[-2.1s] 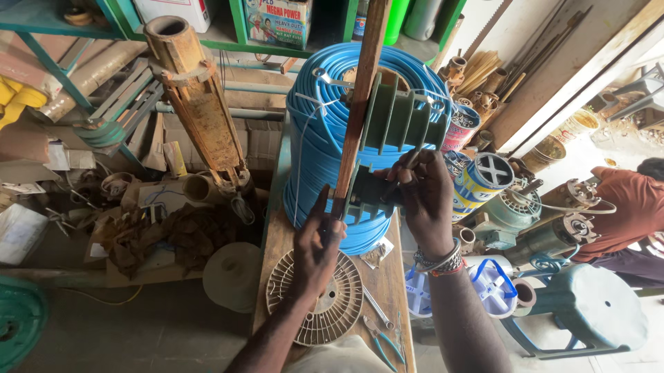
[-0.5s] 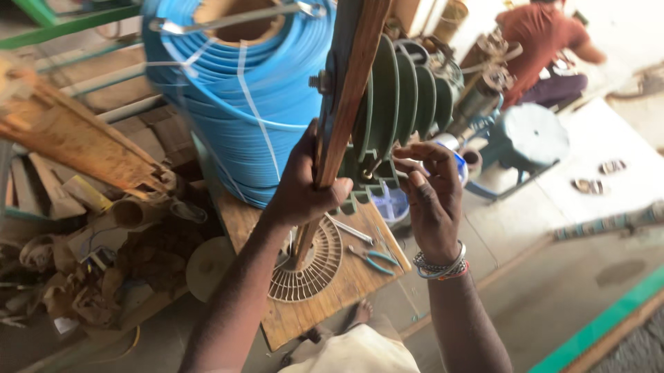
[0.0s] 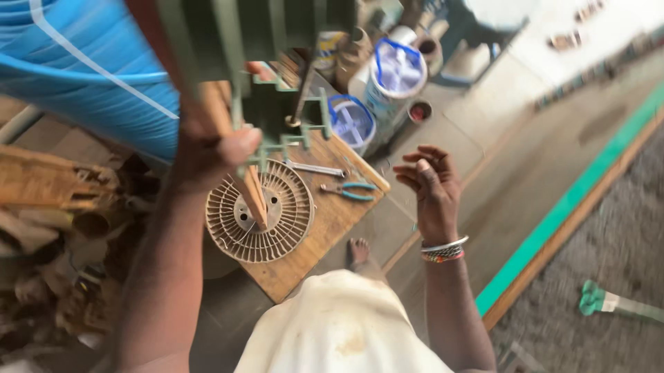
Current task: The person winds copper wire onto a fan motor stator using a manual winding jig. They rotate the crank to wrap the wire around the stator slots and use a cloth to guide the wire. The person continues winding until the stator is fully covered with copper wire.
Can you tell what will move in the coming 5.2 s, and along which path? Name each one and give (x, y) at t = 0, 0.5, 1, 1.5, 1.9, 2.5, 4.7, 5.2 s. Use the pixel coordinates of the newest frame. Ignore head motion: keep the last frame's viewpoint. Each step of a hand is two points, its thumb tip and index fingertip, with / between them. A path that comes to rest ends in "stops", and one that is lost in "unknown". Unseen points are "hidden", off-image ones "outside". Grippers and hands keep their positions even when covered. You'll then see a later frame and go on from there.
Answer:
wooden winding jig with green stepped formers: (244, 83) (229, 113) (295, 207) (261, 191) (229, 177) (165, 147) hidden hidden
left hand: (250, 137)/(253, 76) (229, 153)/(215, 73) (313, 177)/(311, 138) (300, 187)/(299, 163) (294, 190)/(293, 168) (283, 164)/(284, 123) unknown
right hand: (423, 163)/(421, 148) (410, 269)/(412, 261) (356, 253)/(355, 252) (359, 208)/(362, 208) (365, 210)/(369, 209) (400, 236)/(401, 233) (352, 365)/(353, 362) outside

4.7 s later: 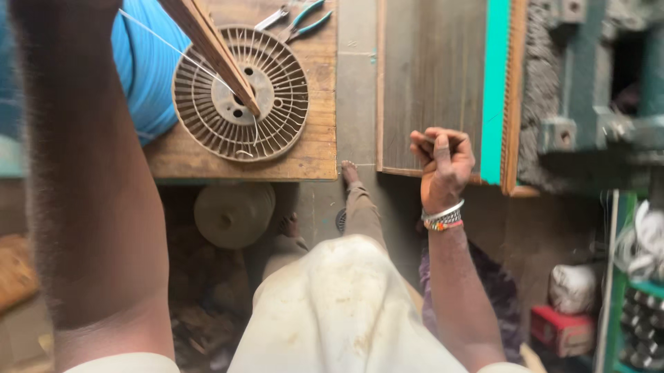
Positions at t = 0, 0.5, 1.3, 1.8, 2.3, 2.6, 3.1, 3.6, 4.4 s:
round ribbed wire spool: (241, 93) (241, 93) (241, 93) (246, 103) (287, 140) (288, 152) (282, 162) stops
thin copper wire: hidden (499, 215) (483, 216) hidden hidden hidden outside outside (483, 87)
right hand: (443, 136)/(442, 134) (461, 212)/(463, 210) (445, 207)/(443, 205) (292, 98)/(290, 96) (326, 154)/(323, 149) (330, 176)/(330, 172) outside unknown

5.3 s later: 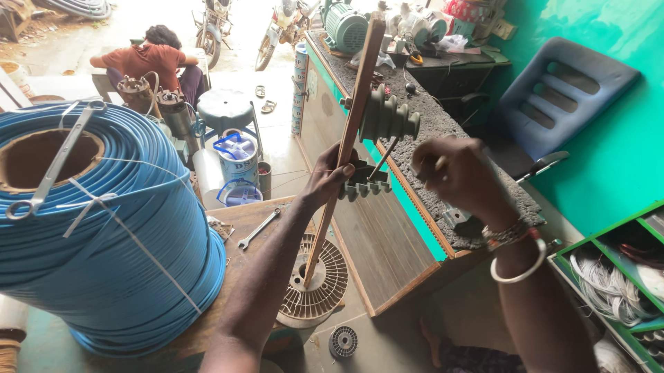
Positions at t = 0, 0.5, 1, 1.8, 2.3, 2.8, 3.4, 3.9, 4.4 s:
wooden winding jig with green stepped formers: (361, 143) (369, 154) (356, 153) (374, 163) (373, 160) (382, 173) (389, 167) (383, 160) (371, 169)
thin copper wire: (389, 150) (391, 127) (366, 141) (391, 151) (396, 146) (399, 161) (406, 157) (415, 141) (386, 152)
left hand: (351, 167)/(355, 159) (357, 183)/(362, 169) (344, 180)/(349, 165) (361, 192)/(369, 167) (364, 186)/(367, 165) (369, 202)/(377, 169) (373, 198)/(383, 165) (370, 189)/(375, 165) (356, 199)/(364, 160)
right hand: (415, 162)/(412, 160) (394, 107)/(397, 104) (350, 206)/(345, 205) (396, 139)/(395, 137) (399, 288)/(401, 287) (378, 199)/(371, 200) (367, 277)/(364, 271) (431, 233)/(429, 228) (375, 194)/(370, 188)

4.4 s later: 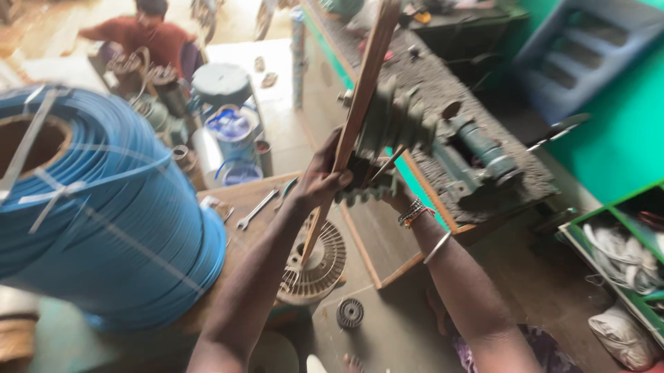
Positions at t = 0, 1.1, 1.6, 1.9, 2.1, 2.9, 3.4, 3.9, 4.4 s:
wooden winding jig with green stepped formers: (361, 145) (262, 173) (213, 258) (310, 221) (301, 209) (263, 155) (330, 136) stops
brown cloth rag: (221, 209) (221, 209) (221, 209) (219, 210) (221, 213) (369, 171) (381, 275) (387, 287) (366, 332)
thin copper wire: (382, 124) (231, 170) hidden hidden hidden (271, 131) (342, 117) (337, 125) (334, 132)
left hand: (345, 178)/(355, 135) (262, 217)/(241, 174) (277, 241)/(272, 201) (269, 254)/(269, 218) (268, 243)/(267, 209) (269, 191)/(266, 153) (320, 166)/(336, 143) (313, 163)/(333, 139) (314, 162)/(339, 138)
right hand: (371, 170)/(366, 164) (327, 214)/(323, 214) (249, 198)/(244, 195) (217, 206)/(206, 198) (212, 206)/(208, 199) (374, 172)/(360, 152) (383, 260)/(377, 249) (399, 288)/(393, 266) (368, 329)/(361, 312)

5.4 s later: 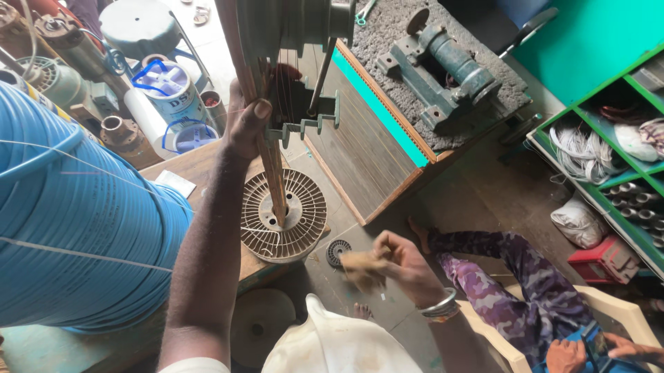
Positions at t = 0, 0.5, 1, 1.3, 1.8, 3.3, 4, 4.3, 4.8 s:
wooden winding jig with green stepped formers: (275, 70) (275, 70) (272, 67) (271, 68) (280, 65) (294, 69) (298, 71) (299, 73) (316, 77)
brown cloth rag: (362, 270) (355, 258) (348, 254) (357, 250) (378, 60) (361, 69) (364, 131) (365, 164) (367, 232)
thin copper wire: (282, 70) (281, 70) (281, 67) (281, 70) (287, 69) (310, 69) (319, 66) (322, 51) (332, 47)
left hand: (265, 110)/(293, 74) (265, 109)/(294, 74) (263, 109)/(292, 74) (259, 113)/(290, 78) (263, 116)/(295, 78) (282, 113)/(302, 73) (287, 119)/(290, 49) (292, 117)/(290, 49) (305, 125)/(308, 67)
right hand: (369, 261)/(374, 256) (390, 254)/(376, 237) (357, 257)/(350, 244) (359, 243)/(346, 241) (362, 66)/(371, 53) (362, 56)/(353, 59) (340, 54)/(344, 52) (331, 120)/(328, 117) (374, 196)/(374, 196)

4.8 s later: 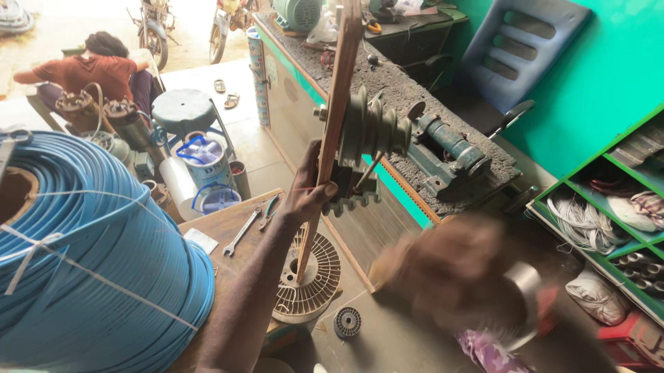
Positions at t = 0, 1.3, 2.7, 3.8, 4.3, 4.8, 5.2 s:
wooden winding jig with green stepped formers: (342, 153) (346, 163) (358, 170) (350, 162) (337, 160) (342, 166) (343, 171)
brown cloth rag: (389, 267) hidden hidden (416, 37) (433, 3) outside outside
thin copper wire: (361, 135) (366, 143) (374, 149) (375, 142) (352, 141) (380, 149) (367, 155)
left hand: (335, 188)/(335, 146) (339, 195)/(338, 154) (348, 199)/(347, 159) (342, 193)/(342, 152) (331, 190)/(329, 151) (338, 196)/(339, 158) (336, 203)/(340, 155)
right hand: (392, 241)/(393, 240) (358, 182)/(353, 175) (352, 176)/(351, 179) (427, 32)/(407, 37) (352, 142)/(347, 127) outside outside

